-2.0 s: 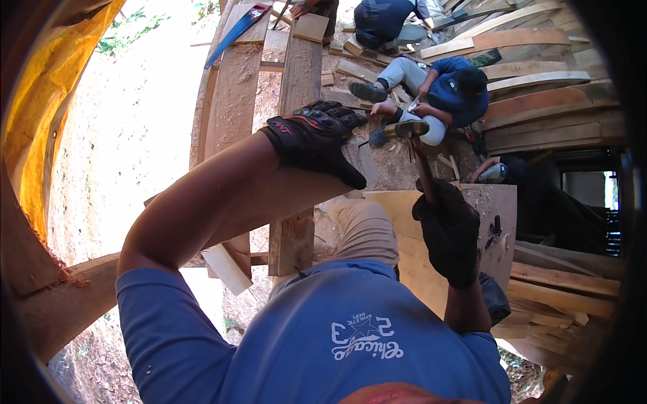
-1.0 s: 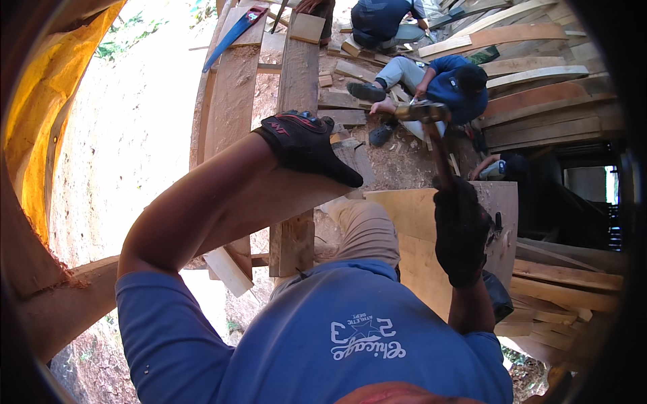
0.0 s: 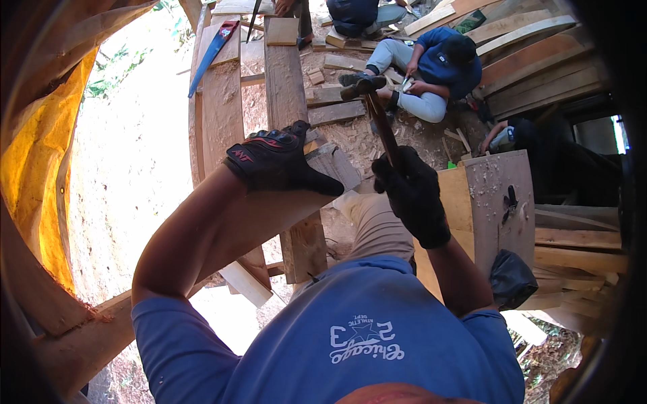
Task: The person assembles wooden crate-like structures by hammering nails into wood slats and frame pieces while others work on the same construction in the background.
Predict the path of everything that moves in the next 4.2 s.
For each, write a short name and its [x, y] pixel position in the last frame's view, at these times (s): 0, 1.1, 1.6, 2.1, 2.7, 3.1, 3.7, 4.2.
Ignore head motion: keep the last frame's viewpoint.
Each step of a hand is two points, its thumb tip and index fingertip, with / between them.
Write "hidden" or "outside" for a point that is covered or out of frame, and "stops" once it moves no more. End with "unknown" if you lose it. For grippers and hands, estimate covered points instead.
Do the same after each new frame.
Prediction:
hammer with wooden handle: [379, 119] [361, 125] [360, 127] [358, 125] [364, 122] [404, 134] [434, 123] [384, 159]
slatted wooden crate frame: [271, 210] [269, 218] [274, 217] [260, 201] [245, 220] [244, 223] [247, 218] [247, 217]
left hand: [335, 191]/[301, 127] [327, 199]/[303, 132] [331, 201]/[299, 133] [325, 211]/[300, 134] [297, 200]/[297, 158] [308, 189]/[297, 155] [309, 186]/[297, 154] [311, 183]/[298, 152]
right hand: [375, 168]/[385, 171] [345, 179]/[357, 179] [341, 181]/[352, 179] [338, 174]/[350, 170] [372, 175]/[372, 164] [423, 198]/[424, 182] [431, 202]/[432, 178] [433, 200]/[427, 183]

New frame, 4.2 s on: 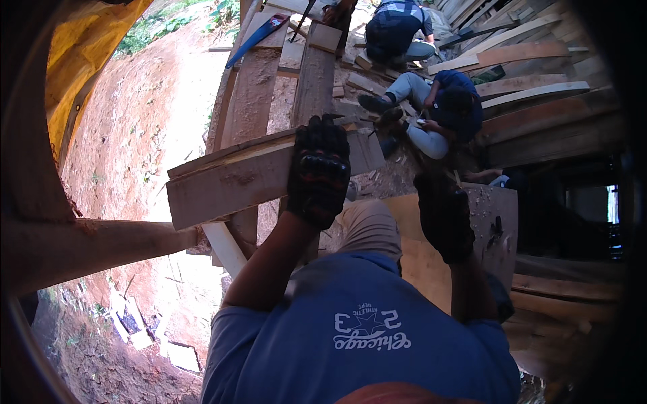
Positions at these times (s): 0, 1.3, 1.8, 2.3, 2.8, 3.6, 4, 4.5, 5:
hammer with wooden handle: [407, 146] [499, 130] [410, 146] [496, 116] [406, 148] [441, 122] [501, 116] [403, 153] [470, 119]
right hand: [440, 189]/[439, 171] [453, 188]/[454, 170] [432, 191]/[433, 179] [462, 179]/[467, 159] [433, 196]/[430, 182] [442, 181]/[446, 160] [461, 180]/[462, 167] [430, 196]/[426, 187] [443, 190]/[445, 178]

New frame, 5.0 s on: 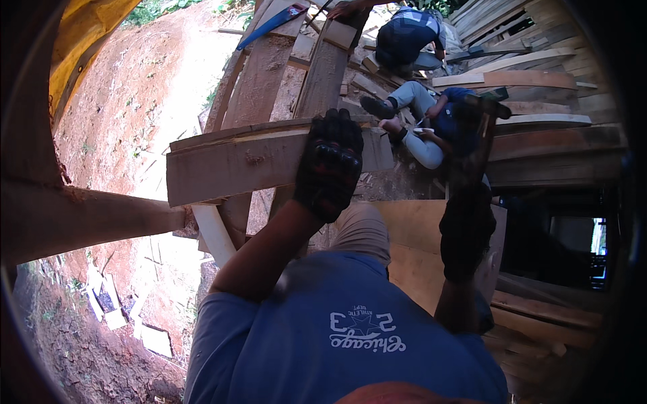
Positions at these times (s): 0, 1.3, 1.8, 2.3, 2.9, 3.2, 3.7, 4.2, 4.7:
hammer with wooden handle: [483, 139] [414, 158] [504, 145] [409, 160] [500, 168] [450, 156] [442, 148] [507, 149] [402, 157]
right hand: [448, 203]/[451, 192] [443, 206]/[440, 199] [458, 202]/[461, 191] [429, 206]/[429, 198] [437, 202]/[440, 192] [433, 204]/[434, 191] [439, 200]/[438, 188] [451, 199]/[455, 192] [435, 210]/[433, 195]

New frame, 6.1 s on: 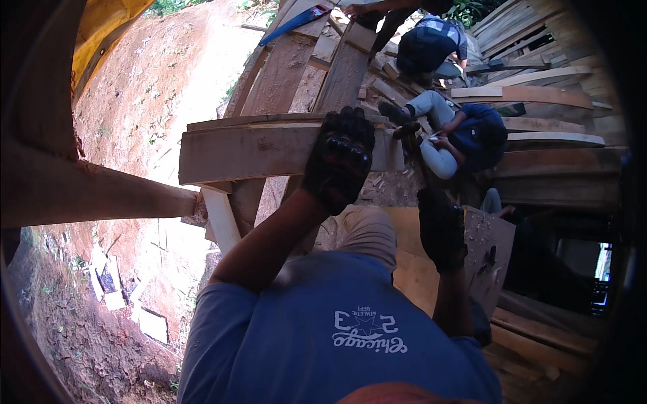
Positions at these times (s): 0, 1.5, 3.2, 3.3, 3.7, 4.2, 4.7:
hammer with wooden handle: [417, 158] [405, 188] [440, 117] [442, 109] [431, 60] [398, 84] [406, 88]
slatted wooden crate frame: [290, 148] [318, 151] [319, 125] [318, 128] [295, 149] [286, 141] [286, 149]
left hand: [365, 153]/[368, 123] [345, 159]/[361, 121] [267, 79]/[263, 57] [267, 75]/[265, 55] [261, 105]/[259, 91] [171, 189]/[148, 156] [212, 173]/[192, 116]
right hand: [441, 201]/[441, 196] [391, 215]/[392, 208] [409, 138]/[420, 116] [424, 125]/[422, 121] [419, 94]/[419, 92] [401, 116]/[404, 118] [400, 121]/[403, 116]

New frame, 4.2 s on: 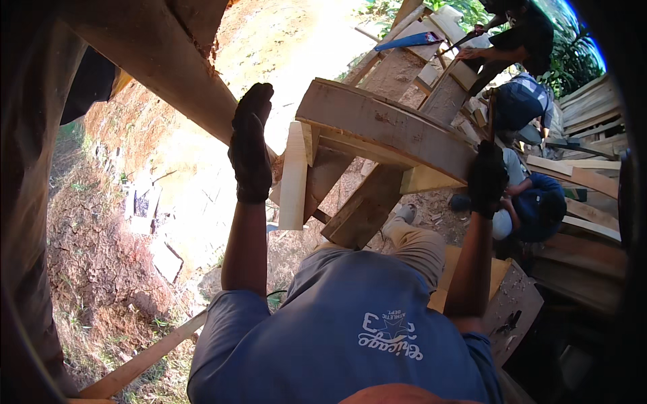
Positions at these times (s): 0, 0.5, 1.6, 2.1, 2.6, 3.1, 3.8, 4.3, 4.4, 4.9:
hammer with wooden handle: [491, 121] [497, 127] [475, 95] [482, 107] [486, 117] [501, 139] [510, 147] [503, 124] [502, 120] [510, 102]
slatted wooden crate frame: [384, 136] [388, 139] [393, 133] [390, 138] [388, 140] [384, 162] [399, 148] [386, 141] [386, 140] [414, 116]
left hand: [287, 121]/[274, 88] [315, 133]/[319, 77] [318, 118]/[323, 72] [319, 140]/[306, 91] [300, 109]/[298, 87] [303, 138]/[307, 91] [310, 121]/[308, 84] [299, 126]/[289, 96] [310, 144]/[297, 112] [354, 118]/[340, 84]
right hand: [486, 150]/[488, 152] [484, 154]/[488, 151] [473, 127]/[471, 118] [478, 140]/[479, 131] [481, 154]/[483, 142] [480, 169]/[482, 160] [484, 162]/[482, 153] [487, 160]/[486, 145] [489, 159]/[487, 149] [503, 124]/[510, 118]

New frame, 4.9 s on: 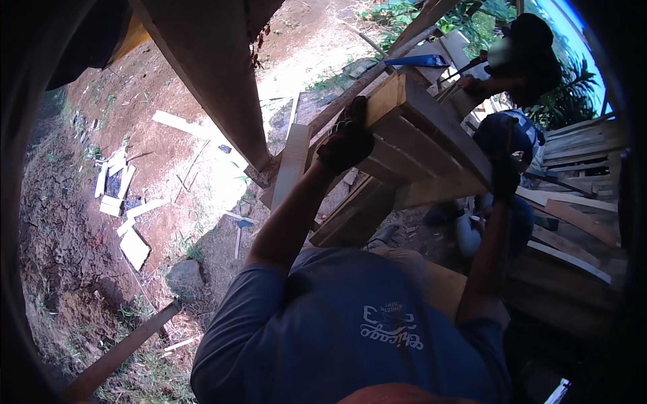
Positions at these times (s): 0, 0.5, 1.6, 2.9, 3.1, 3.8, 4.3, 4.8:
hammer with wooden handle: [508, 141] [501, 209] [451, 236] [470, 179] [471, 176] [472, 178] stops
slatted wooden crate frame: [420, 141] [403, 126] [362, 131] [438, 128] [440, 127] [422, 125] [427, 125] [427, 124]
left hand: [367, 135]/[360, 98] [378, 102]/[359, 71] [342, 89]/[327, 88] [407, 63]/[380, 44] [401, 32]/[390, 21] [412, 35]/[397, 37] [420, 36]/[401, 38] [421, 35]/[401, 38]
right hand: [497, 160]/[504, 156] [487, 217]/[490, 215] [440, 246]/[432, 244] [434, 182]/[440, 191] [440, 181]/[444, 190] [441, 180]/[444, 191] [447, 182]/[446, 183] [447, 179]/[445, 185]

